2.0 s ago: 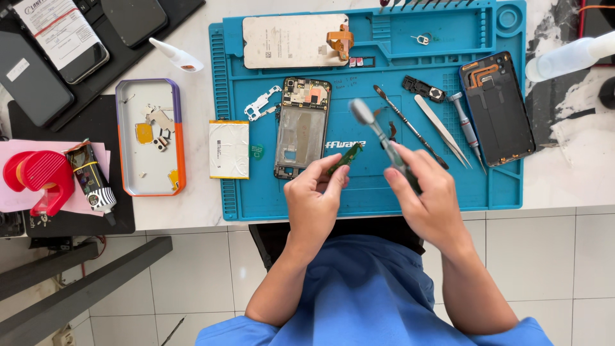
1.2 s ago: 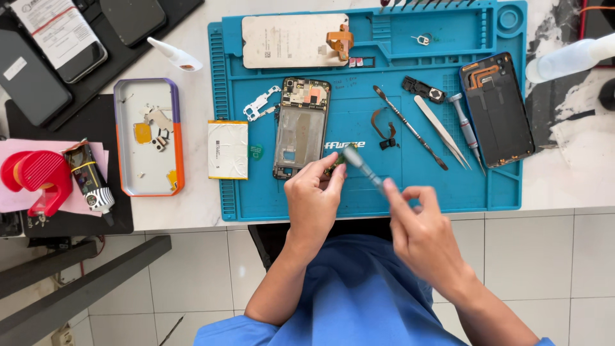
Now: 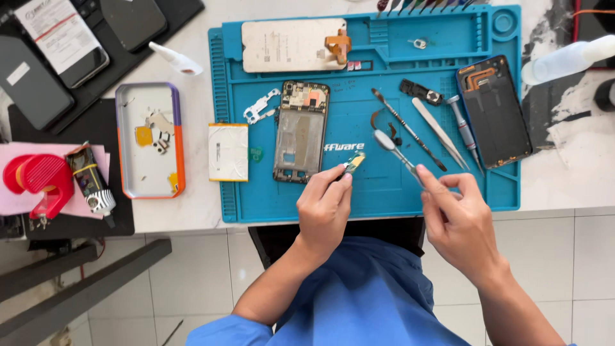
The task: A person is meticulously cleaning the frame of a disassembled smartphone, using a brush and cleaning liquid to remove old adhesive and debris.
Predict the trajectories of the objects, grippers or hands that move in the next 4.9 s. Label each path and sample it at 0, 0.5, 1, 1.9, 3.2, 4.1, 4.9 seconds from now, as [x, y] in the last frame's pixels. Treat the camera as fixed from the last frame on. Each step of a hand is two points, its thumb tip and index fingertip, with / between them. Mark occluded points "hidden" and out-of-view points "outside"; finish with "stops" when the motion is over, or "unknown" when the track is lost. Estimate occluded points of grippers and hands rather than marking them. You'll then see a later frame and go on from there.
teal and white toothbrush: [411, 170] [431, 135] [450, 131] [451, 143] [389, 173] [408, 169] [406, 164]
small green circuit board: [353, 164] [395, 171] [404, 161] stops
gray and black phone midframe: [302, 132] [302, 132] [305, 129] [318, 122] [293, 108] [309, 113] [330, 113]
left hand: [348, 176]/[351, 176] [339, 165]/[330, 162] [334, 142]/[272, 95] [313, 131]/[335, 92] [305, 103]/[316, 86] [323, 106]/[342, 102] [341, 107]/[359, 105]
right hand: [430, 192]/[416, 169] [411, 161]/[416, 154] [432, 150]/[439, 165] [455, 167]/[452, 151] [407, 193]/[392, 174] [446, 173]/[414, 167] [471, 178]/[414, 159]

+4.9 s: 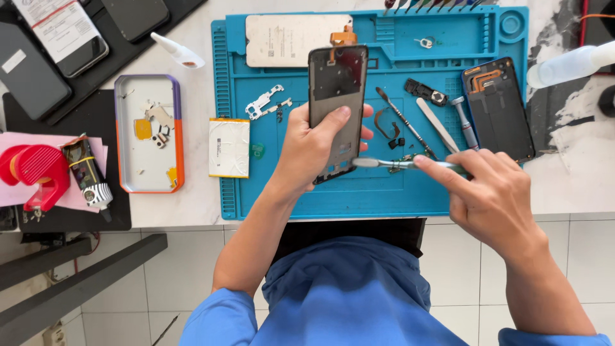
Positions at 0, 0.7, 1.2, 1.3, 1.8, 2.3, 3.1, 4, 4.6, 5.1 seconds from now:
teal and white toothbrush: [410, 165] [421, 162] [405, 181] [428, 162] [394, 192] [386, 206] [417, 182] [414, 188] stops
gray and black phone midframe: [336, 111] [367, 115] [282, 115] [299, 117] [323, 111] [313, 112] [311, 111] [315, 108] [327, 119] [329, 126]
silver tweezers: [441, 130] [441, 130] [441, 130] [441, 130] [441, 130] [441, 130] [441, 130] [499, 137] [457, 212] [443, 238]
left hand: [348, 106]/[366, 104] [343, 139]/[361, 84] [286, 105]/[308, 93] [295, 103]/[324, 95] [278, 89]/[354, 88] [263, 103]/[344, 92] [258, 103]/[342, 89] [257, 100]/[337, 72] [259, 128]/[358, 90] [265, 127]/[348, 97]
right hand: [475, 181]/[419, 161] [446, 174]/[430, 163] [424, 210]/[416, 181] [438, 193]/[438, 166] [410, 204]/[400, 187] [401, 222]/[392, 200] [430, 193]/[427, 182] [474, 151]/[484, 133] [428, 213]/[477, 211] [409, 224]/[457, 246]

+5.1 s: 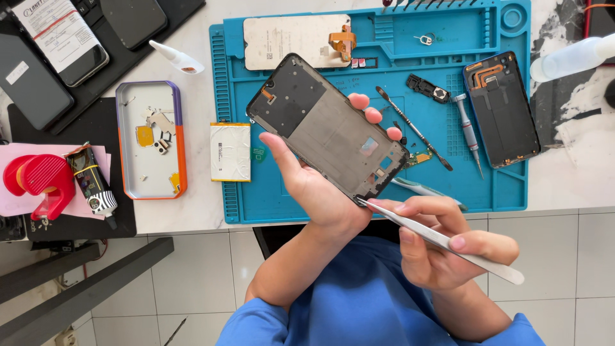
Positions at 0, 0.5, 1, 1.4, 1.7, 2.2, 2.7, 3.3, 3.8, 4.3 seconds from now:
gray and black phone midframe: [327, 129] [329, 133] [332, 134] [331, 133] [329, 131] [328, 132] [320, 134] [316, 135] stops
silver tweezers: [444, 241] [440, 236] [427, 245] [422, 235] [419, 229] [415, 228] [392, 214] [387, 217] [389, 218] [398, 223]
left hand: [262, 132]/[345, 99] [263, 136]/[348, 103] [268, 133]/[351, 101] [270, 125]/[351, 99] [267, 126]/[354, 101] [268, 126]/[351, 102] [265, 138]/[342, 103] [262, 151]/[340, 109] [261, 150]/[337, 108] [261, 165]/[330, 106]
right hand: [411, 226]/[460, 247] [415, 241]/[459, 237] [401, 244]/[433, 243] [400, 237]/[409, 232] [409, 239]/[427, 232] [412, 240]/[426, 230] [420, 219]/[399, 211] [405, 222]/[384, 209] [400, 224]/[383, 208] [377, 231]/[389, 213]

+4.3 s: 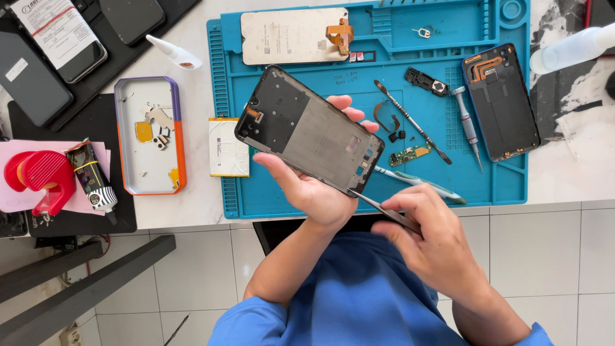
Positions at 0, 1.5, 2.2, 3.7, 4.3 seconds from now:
gray and black phone midframe: [309, 132] [289, 169] [294, 163] [316, 198] [321, 193]
silver tweezers: [396, 216] [375, 191] [377, 188] [406, 161] [416, 183]
left hand: [258, 159]/[326, 100] [265, 226]/[305, 116] [265, 218]/[307, 117] [276, 202]/[329, 169] [277, 189]/[347, 157]
right hand: [375, 225]/[387, 207] [388, 199]/[371, 187] [380, 199]/[373, 191] [402, 152]/[388, 154] [409, 151]/[388, 138]

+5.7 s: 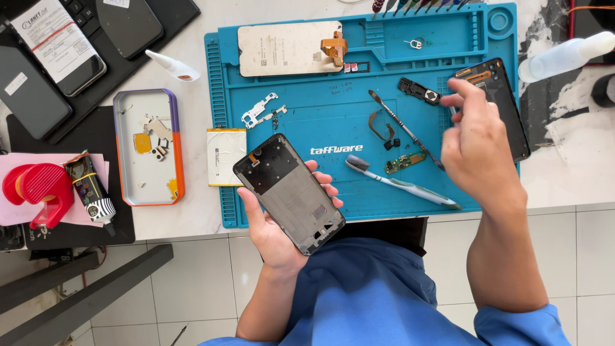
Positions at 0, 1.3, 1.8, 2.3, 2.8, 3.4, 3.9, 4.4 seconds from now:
gray and black phone midframe: [289, 194] [299, 135] [324, 137] [327, 139] [327, 139] [318, 139] [301, 132] [298, 121]
translucent squeeze bottle: [562, 59] [553, 76] [447, 132] [453, 136] [459, 135] [511, 107] [572, 67] [559, 69]
left hand: [240, 190]/[313, 165] [239, 131]/[323, 100] [265, 127]/[354, 99] [269, 127]/[357, 102] [267, 127]/[356, 102] [258, 127]/[344, 103] [245, 125]/[320, 96] [243, 116]/[316, 87]
right hand: [463, 131]/[450, 87] [518, 86]/[564, 54] [447, 121]/[447, 126] [446, 128]/[452, 131] [454, 127]/[457, 132] [499, 107]/[532, 84] [533, 75]/[577, 64] [401, 193]/[404, 175]

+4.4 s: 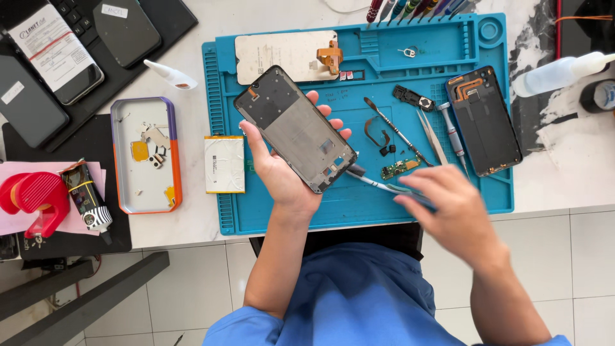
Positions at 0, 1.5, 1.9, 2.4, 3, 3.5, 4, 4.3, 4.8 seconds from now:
teal and white toothbrush: [396, 190] [392, 182] [376, 181] [374, 182] [372, 181] [377, 178] [393, 164] [390, 175] [390, 167]
gray and black phone midframe: [295, 129] [308, 135] [315, 135] [314, 135] [320, 136] [319, 135] [308, 135] [318, 135] [321, 129]
left hand: [240, 124]/[312, 95] [259, 121]/[332, 109] [270, 117]/[343, 110] [268, 116]/[342, 111] [276, 116]/[352, 114] [275, 116]/[351, 114] [269, 123]/[335, 114] [291, 124]/[340, 120] [331, 123]/[333, 116]
right hand: [397, 199]/[400, 180] [441, 174]/[396, 185] [422, 168]/[379, 183] [416, 163]/[376, 184] [411, 165]/[372, 181] [419, 160]/[379, 178] [429, 150]/[390, 161] [430, 172]/[386, 175] [422, 167]/[389, 168]

